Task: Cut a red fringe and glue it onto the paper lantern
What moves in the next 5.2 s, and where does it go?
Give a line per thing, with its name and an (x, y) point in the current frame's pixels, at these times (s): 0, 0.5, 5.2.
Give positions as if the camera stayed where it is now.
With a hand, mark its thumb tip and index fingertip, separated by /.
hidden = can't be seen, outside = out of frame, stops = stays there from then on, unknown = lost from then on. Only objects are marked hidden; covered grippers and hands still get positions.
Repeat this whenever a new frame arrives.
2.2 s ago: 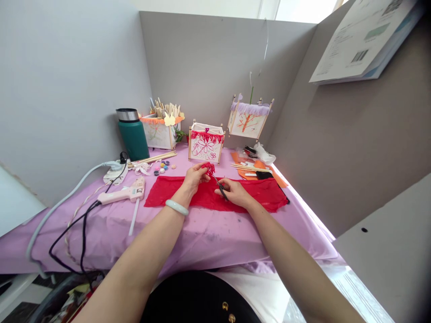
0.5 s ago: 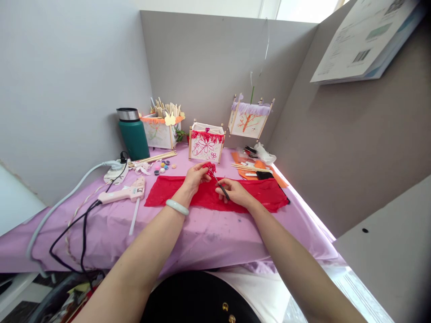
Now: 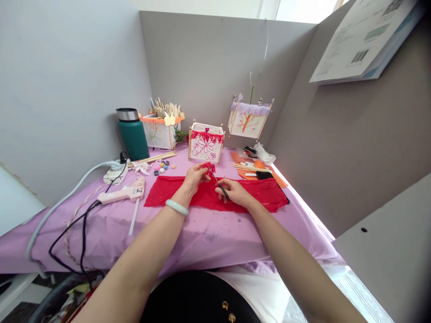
black-handled scissors: (221, 187) (228, 178) (237, 193)
red fringe strip: (209, 169) (205, 167) (200, 172)
right hand: (216, 189)/(216, 187) (225, 185)/(224, 175) unknown

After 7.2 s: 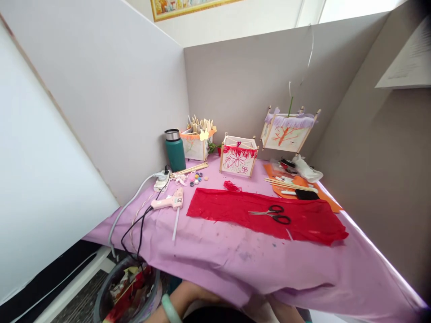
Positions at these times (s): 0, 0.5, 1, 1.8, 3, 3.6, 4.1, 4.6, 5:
red fringe strip: (232, 187) (232, 187) (232, 187) (232, 187) (232, 187) (231, 185) (240, 181) (258, 206) (254, 223)
paper lantern with red trim: (238, 157) (238, 157) (238, 157) (238, 157) (238, 155) (238, 160) (243, 160) (244, 174) (244, 181)

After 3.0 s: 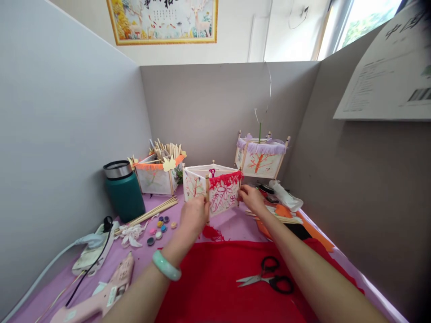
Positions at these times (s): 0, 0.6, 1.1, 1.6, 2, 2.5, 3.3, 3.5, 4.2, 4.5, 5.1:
red fringe strip: (213, 233) (208, 231) (218, 233) (250, 286) (248, 321) (250, 314) outside outside (249, 308) (263, 309) (258, 316)
paper lantern with red trim: (213, 189) (214, 197) (219, 198) (224, 234) (224, 247) stops
left hand: (209, 203)/(207, 205) (193, 208)/(191, 210) (197, 206)/(195, 209) (186, 245)/(183, 248) (184, 286)/(182, 269) outside/(238, 291) outside outside outside/(223, 311) (254, 319)/(254, 299) (250, 321)/(250, 316)
right hand: (239, 191)/(236, 190) (215, 235)/(219, 232) (222, 232)/(226, 241) (259, 293)/(258, 294) (259, 321)/outside (271, 318)/(261, 312) outside/(250, 296) outside/(257, 322) (278, 294)/(277, 287) (277, 299)/(275, 293) (271, 306)/(268, 301)

